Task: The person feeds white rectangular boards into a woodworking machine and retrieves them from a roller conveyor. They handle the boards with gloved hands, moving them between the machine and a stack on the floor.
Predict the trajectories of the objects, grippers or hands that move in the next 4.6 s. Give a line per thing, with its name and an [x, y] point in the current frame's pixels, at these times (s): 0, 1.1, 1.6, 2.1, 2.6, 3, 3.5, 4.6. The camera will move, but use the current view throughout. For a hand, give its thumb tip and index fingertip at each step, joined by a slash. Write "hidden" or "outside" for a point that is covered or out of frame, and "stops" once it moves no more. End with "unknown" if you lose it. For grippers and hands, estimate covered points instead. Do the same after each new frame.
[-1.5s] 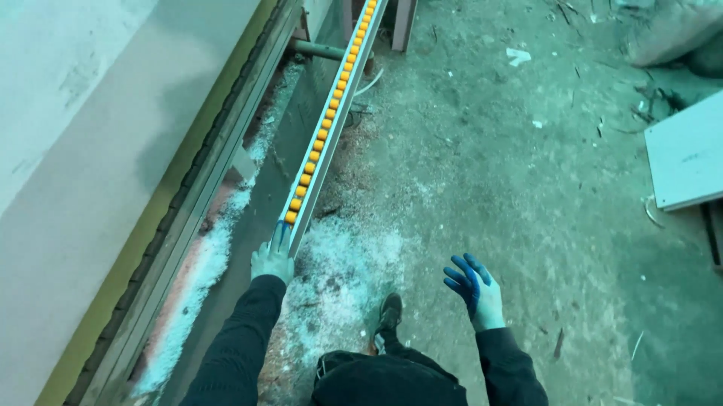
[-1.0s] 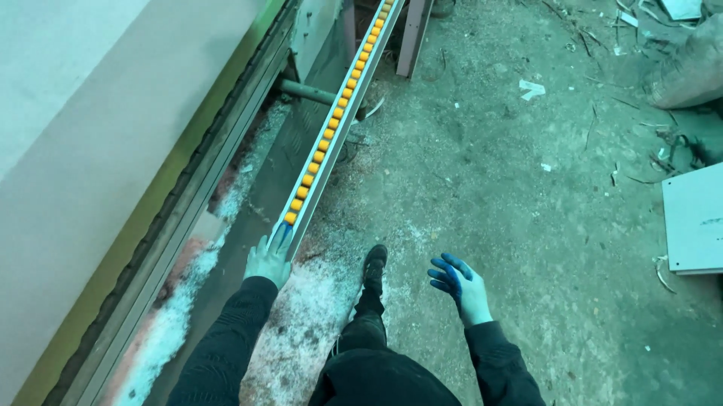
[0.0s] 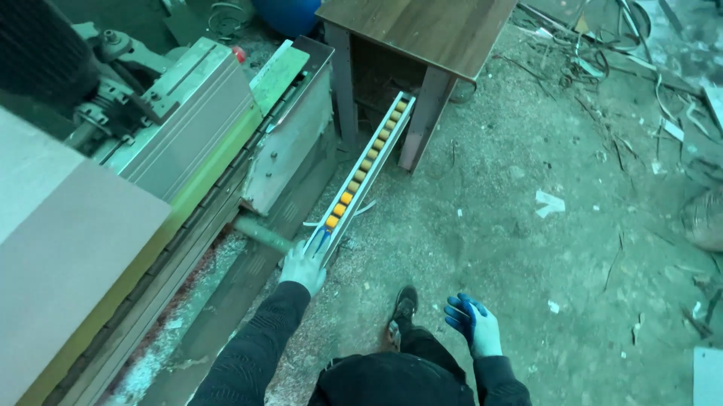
left hand: [324, 269]/[326, 234] [399, 146]/[377, 134] [416, 118]/[388, 122] [406, 128]/[385, 131] [338, 202]/[328, 216] [324, 207]/[319, 221] [322, 208]/[309, 220] [320, 207]/[316, 218]
right hand: [467, 301]/[460, 294] [424, 76]/[417, 71] [389, 52]/[381, 38] [392, 60]/[384, 44] [391, 54]/[384, 44] stops

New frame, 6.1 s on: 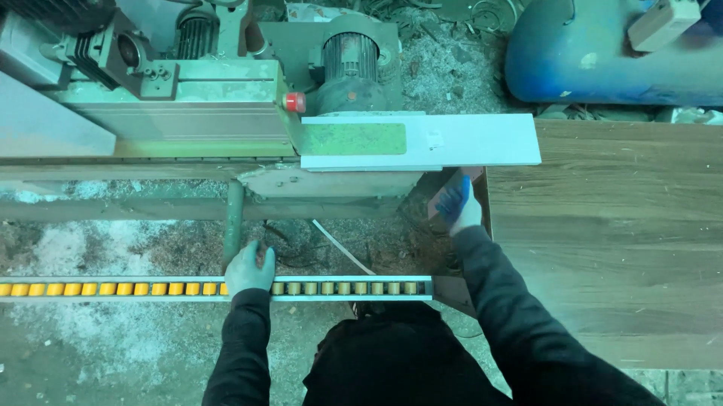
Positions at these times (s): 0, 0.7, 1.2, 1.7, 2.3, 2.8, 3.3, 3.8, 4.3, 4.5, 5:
white rectangular board: [420, 141] [432, 210] [278, 289] outside outside outside outside outside outside outside outside
left hand: [272, 250]/[259, 241] [278, 402]/[265, 402] outside outside outside outside outside unknown
right hand: [469, 177]/[457, 183] [472, 228]/[462, 220] [314, 278]/[292, 260] outside outside outside outside outside outside outside outside

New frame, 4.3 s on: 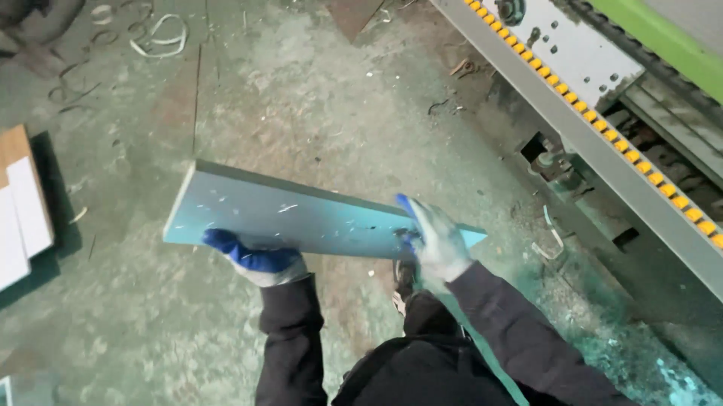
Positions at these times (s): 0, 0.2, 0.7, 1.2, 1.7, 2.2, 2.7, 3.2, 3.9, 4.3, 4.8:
white rectangular board: [322, 219] [313, 124] [358, 16] outside outside outside outside [531, 13] [540, 199] stops
left hand: [203, 233]/[210, 202] [228, 109]/[232, 93] outside outside outside outside outside outside [454, 52]/[477, 51] [475, 88]/[499, 89] [541, 153]/[569, 159]
right hand: [398, 232]/[405, 195] [482, 204]/[493, 196] [469, 58]/[455, 55] outside/[481, 14] [505, 22]/[510, 36] outside/[532, 4] [511, 5]/[548, 13] [538, 45]/[565, 66] [493, 57]/[508, 63] [509, 97]/[537, 111] [517, 227]/[521, 240]

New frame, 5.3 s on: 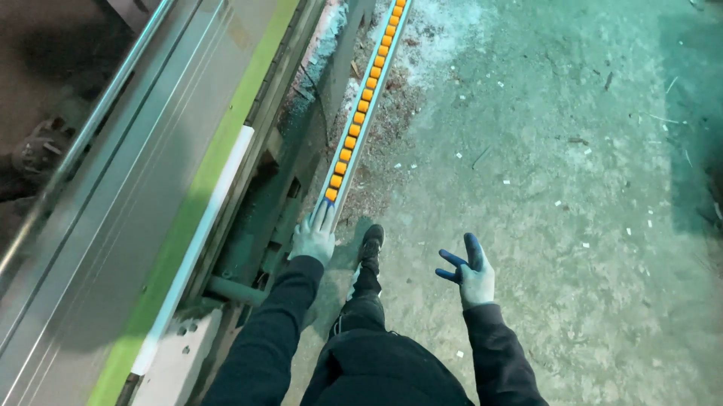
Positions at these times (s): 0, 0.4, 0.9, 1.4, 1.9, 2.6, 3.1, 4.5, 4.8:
left hand: [331, 234]/[333, 206] [359, 163]/[363, 135] [376, 119]/[374, 88] [391, 68]/[390, 35] [406, 25]/outside outside outside outside outside
right hand: [459, 271]/[470, 235] [460, 170]/[468, 138] [464, 109]/[464, 99] [485, 45]/[481, 40] [513, 13]/[508, 11] outside outside outside outside

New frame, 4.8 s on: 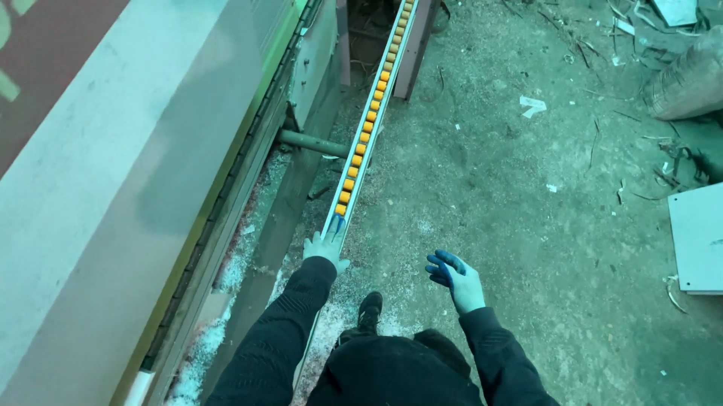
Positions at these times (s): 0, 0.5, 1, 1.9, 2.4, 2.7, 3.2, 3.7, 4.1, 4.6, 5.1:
left hand: [347, 263]/[343, 224] [368, 187]/[358, 154] [382, 138]/[368, 108] [422, 36]/[403, 15] [367, 81]/[359, 105] [361, 86]/[357, 108] [353, 89]/[351, 108] stops
right hand: [439, 261]/[436, 250] [465, 192]/[460, 189] [491, 97]/[484, 96] outside outside outside outside outside outside outside outside

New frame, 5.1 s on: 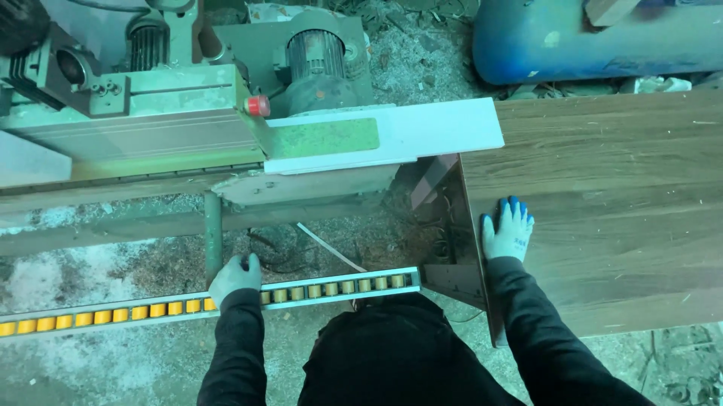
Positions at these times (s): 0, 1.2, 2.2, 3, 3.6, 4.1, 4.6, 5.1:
white rectangular board: [386, 136] [422, 213] outside outside outside outside outside outside
left hand: [254, 255]/[244, 259] [318, 374]/[286, 370] outside outside outside outside outside unknown
right hand: [484, 217]/[504, 198] [471, 216]/[457, 201] outside outside outside outside outside outside

